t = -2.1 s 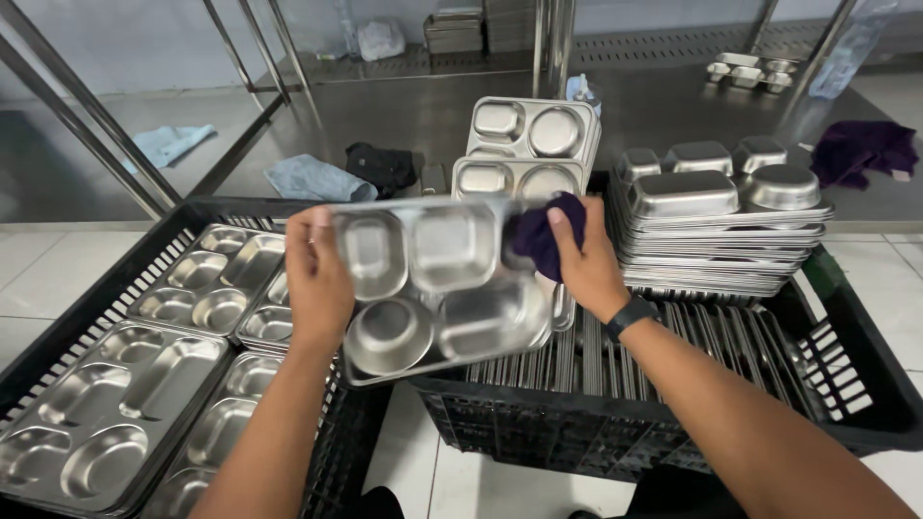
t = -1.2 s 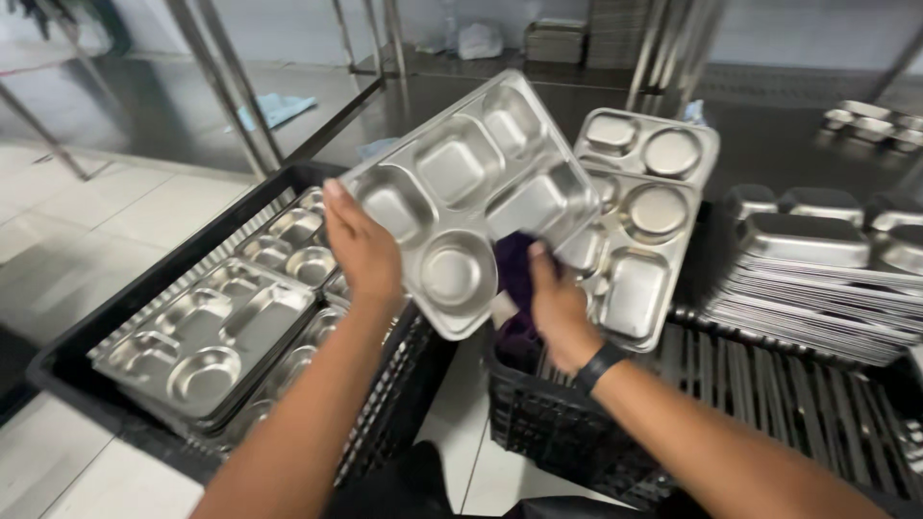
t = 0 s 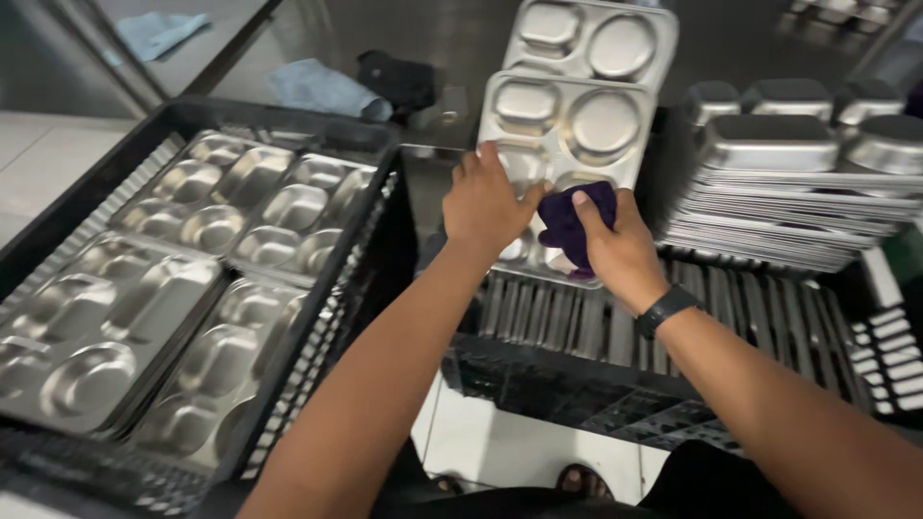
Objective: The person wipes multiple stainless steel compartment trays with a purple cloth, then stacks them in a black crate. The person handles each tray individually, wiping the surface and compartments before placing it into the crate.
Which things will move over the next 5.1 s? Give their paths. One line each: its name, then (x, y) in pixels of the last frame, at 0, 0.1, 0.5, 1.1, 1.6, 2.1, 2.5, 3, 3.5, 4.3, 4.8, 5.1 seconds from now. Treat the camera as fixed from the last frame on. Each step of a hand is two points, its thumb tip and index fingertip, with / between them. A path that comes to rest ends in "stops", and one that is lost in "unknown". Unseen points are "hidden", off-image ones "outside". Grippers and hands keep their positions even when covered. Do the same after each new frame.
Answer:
purple cloth: (574, 219) (594, 225) (635, 215) (639, 224) (542, 308) (482, 204) (492, 219) (418, 246) (406, 322) (514, 288) (532, 298) (521, 239)
steel compartment tray: (557, 176) (562, 178) (564, 182) (480, 112) (484, 236) (475, 265) (468, 271) (477, 265) (479, 263) (478, 275) (472, 276) (466, 280)
left hand: (540, 190)/(487, 155) (554, 186)/(489, 147) (535, 186)/(474, 154) (479, 158)/(447, 103) (348, 152)/(372, 165) (374, 154)/(403, 177) (361, 155)/(418, 165) (364, 158)/(411, 189) (366, 171)/(402, 202) (394, 172)/(409, 172) (388, 172)/(404, 179) (380, 172)/(394, 179)
right hand: (580, 195)/(590, 209) (602, 198)/(606, 213) (652, 189)/(659, 194) (577, 246)/(586, 183) (543, 323)/(505, 293) (518, 239)/(462, 195) (494, 205)/(507, 179) (410, 272)/(407, 222) (411, 333)/(420, 306) (515, 274)/(533, 253) (535, 291)/(537, 268) (510, 275)/(520, 243)

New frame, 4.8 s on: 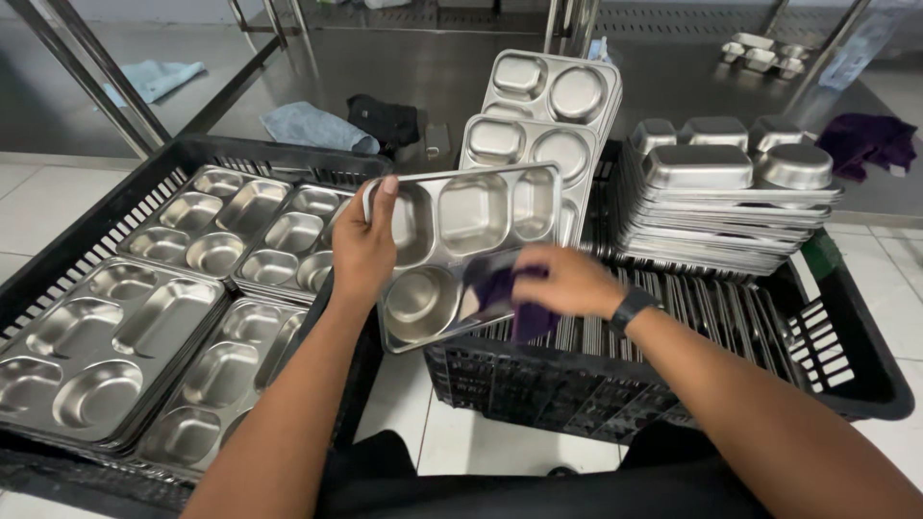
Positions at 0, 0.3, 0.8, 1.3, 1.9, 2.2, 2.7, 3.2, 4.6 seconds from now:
purple cloth: (512, 294) (502, 240) (533, 192) (529, 215) (524, 247) (600, 255) (495, 225) (505, 284) (449, 332)
steel compartment tray: (464, 254) (457, 261) (460, 254) (458, 252) (433, 251) (434, 250) (460, 259) (460, 259) (417, 143)
left hand: (390, 182)/(401, 189) (383, 183)/(393, 191) (385, 179)/(396, 185) (436, 182)/(406, 145) (375, 173)/(367, 139) (360, 167)/(355, 154) (441, 193)/(422, 151) (436, 196)/(420, 178) (257, 182)/(270, 171)
right hand: (515, 287)/(516, 269) (493, 271)/(501, 244) (508, 240)/(531, 191) (519, 212)/(537, 185) (556, 175)/(568, 164) (619, 177)/(618, 209) (481, 177)/(493, 137) (465, 226)/(496, 203) (444, 246)/(450, 242)

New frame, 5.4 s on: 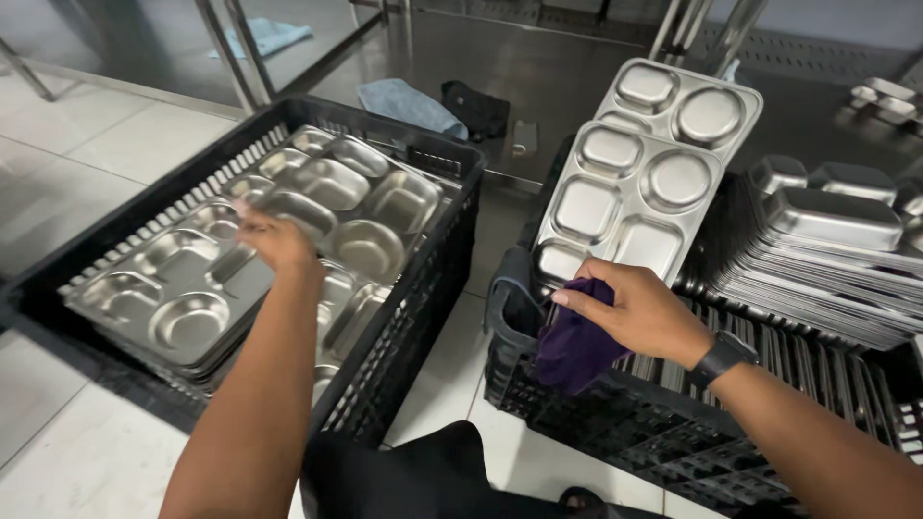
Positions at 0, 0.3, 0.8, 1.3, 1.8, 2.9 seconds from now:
purple cloth: (577, 340) (587, 350) (597, 336) (688, 308) (779, 240) (570, 228)
steel compartment tray: (339, 205) (388, 217) stops
steel compartment tray: (623, 213) (623, 213) (622, 219) (626, 218) (683, 165) (571, 274)
left hand: (253, 206)/(257, 215) (368, 219)/(337, 216) (614, 233)/(561, 182) (615, 222)/(568, 172) (637, 198)/(570, 119) (502, 174)/(527, 172)
right hand: (561, 301)/(574, 300) (581, 303)/(596, 297) (623, 312)/(633, 296) (698, 272)/(711, 273) (710, 230)/(780, 188) (581, 240)/(598, 190)

